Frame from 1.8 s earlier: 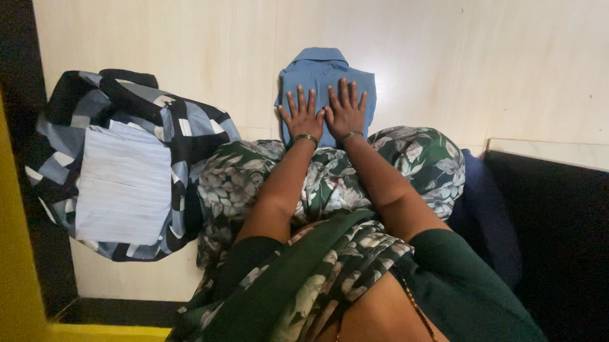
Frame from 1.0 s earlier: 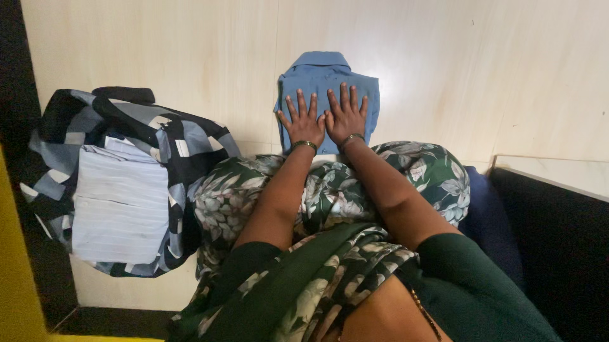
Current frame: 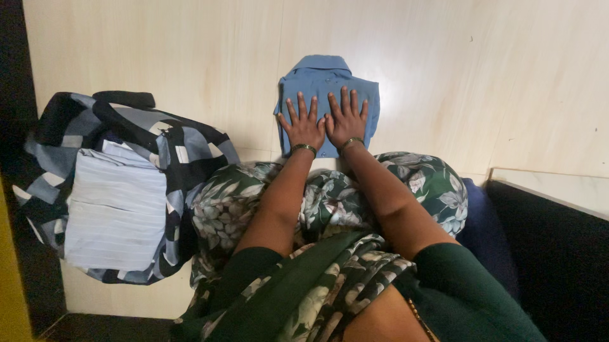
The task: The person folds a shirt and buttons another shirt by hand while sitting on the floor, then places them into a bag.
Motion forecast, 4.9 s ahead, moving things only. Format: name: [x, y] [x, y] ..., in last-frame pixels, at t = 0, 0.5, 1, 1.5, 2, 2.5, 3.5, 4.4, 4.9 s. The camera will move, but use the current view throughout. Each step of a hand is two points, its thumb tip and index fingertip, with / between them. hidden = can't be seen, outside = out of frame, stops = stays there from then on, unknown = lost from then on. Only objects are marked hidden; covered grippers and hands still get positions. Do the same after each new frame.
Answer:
folded light blue shirt: [328, 105] [328, 91] [326, 81] [326, 72] [326, 68] [325, 68] [335, 111] [332, 114] [328, 128]
left hand: [323, 119]/[314, 97] [323, 104]/[313, 82] [322, 94]/[311, 72] [321, 87]/[311, 64] [322, 82]/[311, 59] [321, 84]/[310, 59] [311, 116]/[298, 109] [308, 117]/[283, 111] [316, 132]/[292, 129]
right hand: [328, 116]/[331, 93] [328, 101]/[331, 78] [327, 90]/[330, 66] [326, 82]/[330, 59] [326, 77]/[330, 53] [325, 80]/[330, 54] [362, 113]/[366, 108] [344, 118]/[359, 96] [348, 124]/[352, 119]

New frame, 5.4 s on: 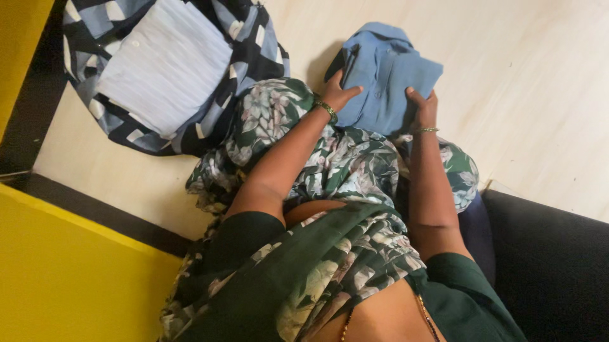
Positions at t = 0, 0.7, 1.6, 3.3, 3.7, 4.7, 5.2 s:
folded light blue shirt: [383, 82] [154, 48] [176, 42] [228, 11] stops
navy and denim button shirt: [478, 237] [478, 237] [468, 245] [581, 101] [397, 64] [376, 74] [282, 75]
left hand: [363, 87]/[347, 67] [158, 86]/[111, 86] [206, 58]/[183, 38] [351, 95]/[348, 85] [351, 92]/[343, 78] [281, 54]/[282, 51] [176, 10]/[182, 4]
right hand: [410, 90]/[414, 80] [224, 59]/[225, 17] [466, 244]/[485, 246] outside [417, 114]/[423, 106] [433, 106]/[456, 92] [380, 105]/[384, 103]

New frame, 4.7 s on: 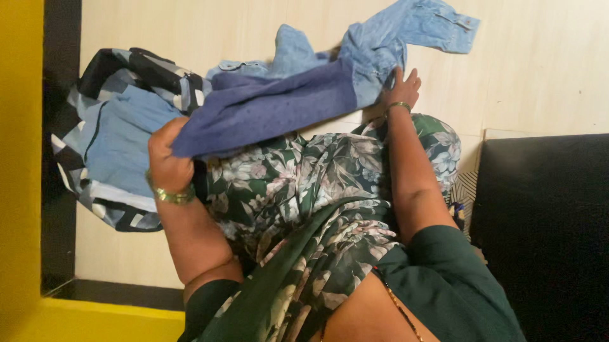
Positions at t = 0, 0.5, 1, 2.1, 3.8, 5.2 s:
navy and denim button shirt: [304, 95] [227, 133] [246, 104] [308, 82] [273, 89] [286, 55]
left hand: [196, 130]/[197, 126] [97, 139]/[101, 131] [178, 228]/[182, 224] [291, 116]/[268, 101] [191, 117]/[187, 106] [234, 108]/[234, 98]
right hand: [383, 90]/[396, 69] [335, 111]/[339, 108] outside [331, 68]/[334, 54] unknown

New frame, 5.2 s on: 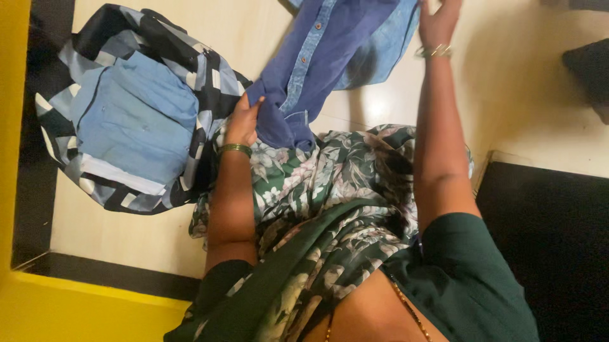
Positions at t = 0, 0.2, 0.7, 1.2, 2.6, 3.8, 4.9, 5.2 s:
navy and denim button shirt: [324, 48] [329, 39] [338, 45] [341, 46] [351, 50] [360, 59] [356, 52] [358, 53]
left hand: [262, 98]/[263, 87] [270, 92]/[271, 82] [257, 83]/[263, 76] [283, 94]/[282, 80] [278, 105]/[277, 101] [344, 153]/[340, 146] [333, 99]/[322, 88] [340, 112]/[327, 95]
right hand: [405, 19]/[418, 7] [362, 84]/[371, 70] [411, 63]/[412, 58] [409, 83]/[412, 77] [400, 86]/[403, 85] [435, 109]/[452, 109] [354, 114]/[357, 112] [336, 129]/[344, 120]

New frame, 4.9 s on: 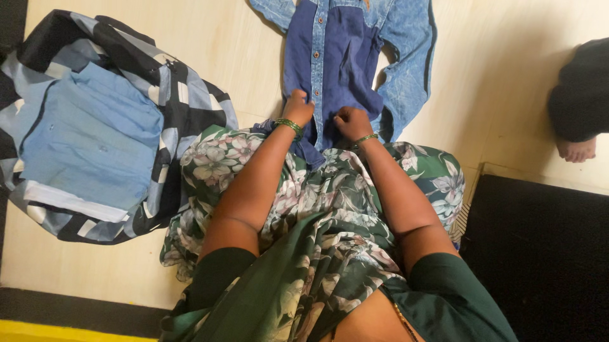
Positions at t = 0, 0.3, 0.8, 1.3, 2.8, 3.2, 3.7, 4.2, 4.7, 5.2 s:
navy and denim button shirt: [335, 59] [336, 59] [332, 58] [336, 58] [343, 64] [343, 64] [343, 66] stops
left hand: [314, 104]/[303, 94] [320, 118]/[308, 102] [316, 107]/[312, 102] [318, 100]/[316, 98] [329, 109]/[326, 107] [330, 111]/[326, 109] [329, 111]/[326, 111] [328, 112]/[325, 111] [330, 112]/[326, 111] [326, 94]/[321, 88]
right hand: [335, 119]/[338, 117] [318, 132]/[326, 124] [313, 136]/[311, 135] [322, 124]/[318, 123] [334, 105]/[339, 104] [336, 106]/[338, 103] [337, 107]/[339, 96] [334, 109]/[336, 95] [336, 108]/[338, 99] [331, 120]/[332, 116]

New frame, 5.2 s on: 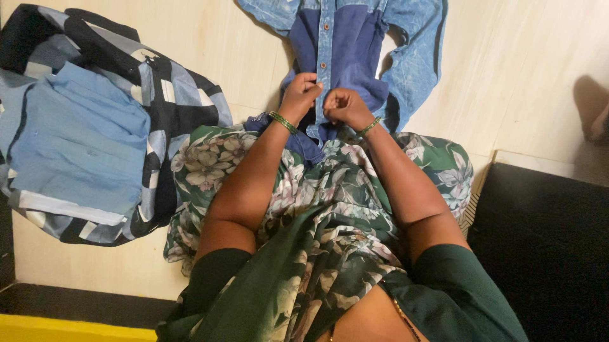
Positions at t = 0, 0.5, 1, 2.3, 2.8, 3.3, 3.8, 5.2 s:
left hand: [321, 86]/[316, 80] [318, 89]/[315, 88] [323, 100]/[320, 100] [325, 99]/[320, 98] [326, 100]/[319, 98] [324, 101]/[318, 97] [324, 101]/[318, 97] [326, 109]/[320, 107]
right hand: [326, 113]/[327, 109] [320, 120]/[321, 119] [329, 97]/[328, 93] [328, 97]/[330, 97] [328, 101]/[331, 94] [330, 98]/[328, 89] [327, 101]/[327, 88] [336, 90]/[337, 83]

